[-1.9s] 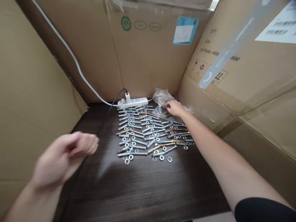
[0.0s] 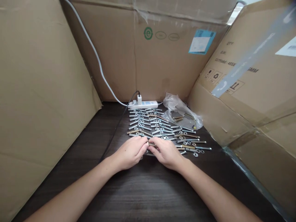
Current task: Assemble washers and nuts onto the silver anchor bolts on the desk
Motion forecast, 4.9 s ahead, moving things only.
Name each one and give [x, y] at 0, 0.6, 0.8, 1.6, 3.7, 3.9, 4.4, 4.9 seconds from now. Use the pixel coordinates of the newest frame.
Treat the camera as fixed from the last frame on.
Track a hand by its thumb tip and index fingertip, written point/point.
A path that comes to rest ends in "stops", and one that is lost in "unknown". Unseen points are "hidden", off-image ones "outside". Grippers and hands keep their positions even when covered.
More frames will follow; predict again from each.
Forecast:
brass-colored anchor bolt: [151, 144] [149, 142] [148, 142] [172, 123] hidden hidden hidden hidden
left hand: [148, 145]/[145, 150] [146, 144]/[148, 144] [146, 142]/[147, 145] [145, 142]/[144, 148] [145, 148]/[146, 152] [146, 147]/[143, 153] [142, 148]/[145, 151] [142, 148]/[145, 151]
right hand: [149, 148]/[148, 145] [148, 145]/[147, 143] [148, 146]/[147, 145] [170, 125]/[168, 124] [197, 154]/[192, 158] [179, 123]/[177, 125] [181, 120]/[175, 118] [180, 117]/[176, 118]

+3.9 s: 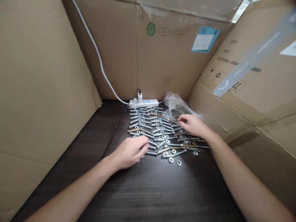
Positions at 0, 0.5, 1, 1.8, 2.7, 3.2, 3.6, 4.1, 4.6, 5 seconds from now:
brass-colored anchor bolt: [180, 119] [179, 117] [178, 116] [177, 111] [157, 144] [158, 144] [158, 146] stops
left hand: [148, 146]/[145, 152] [143, 147]/[147, 150] [143, 146]/[146, 150] [144, 146]/[146, 150] [147, 148]/[150, 144] [148, 148]/[151, 144] [148, 145]/[147, 150] [147, 145]/[150, 146] [147, 146]/[146, 151] [148, 148]/[147, 150]
right hand: [180, 123]/[178, 124] [182, 119]/[175, 117] [180, 116]/[176, 117] [177, 113]/[174, 112] [153, 148]/[149, 141] [153, 149]/[152, 143] [153, 151]/[151, 147] stops

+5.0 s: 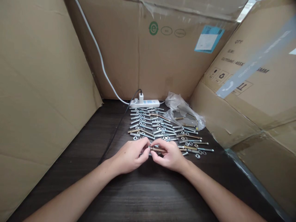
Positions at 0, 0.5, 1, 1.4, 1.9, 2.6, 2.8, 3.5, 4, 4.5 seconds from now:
brass-colored anchor bolt: [158, 149] [158, 147] [155, 150] [155, 151] [157, 153] [155, 150] [156, 148] [155, 150] [159, 159] [147, 163]
brass-colored bolt sleeve: hidden hidden hidden hidden hidden hidden hidden hidden [143, 162] [135, 166]
left hand: [148, 149]/[148, 152] [149, 145]/[148, 154] [149, 147]/[147, 155] [149, 147]/[147, 155] [155, 150]/[150, 156] [149, 146]/[144, 153] [151, 145]/[146, 149] [154, 150]/[152, 153] [135, 160]/[131, 163] [128, 166]/[126, 166]
right hand: [153, 153]/[151, 149] [154, 151]/[151, 144] [150, 154]/[147, 145] [150, 155]/[149, 147] [149, 156]/[150, 150] [152, 154]/[152, 149] [153, 152]/[153, 148] [154, 153]/[153, 151] [161, 161]/[158, 159] [152, 166]/[148, 165]

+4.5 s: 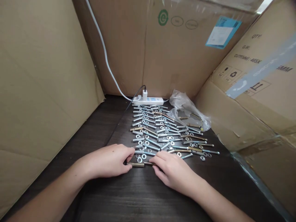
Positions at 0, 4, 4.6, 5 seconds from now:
brass-colored anchor bolt: [150, 163] [161, 162] stops
left hand: [130, 166]/[128, 166] [150, 174]/[154, 178] [146, 160]/[148, 168] [144, 158]/[145, 167]
right hand: [155, 167]/[151, 165] [232, 131]/[232, 113] [199, 125]/[193, 123] [197, 128]/[192, 125]

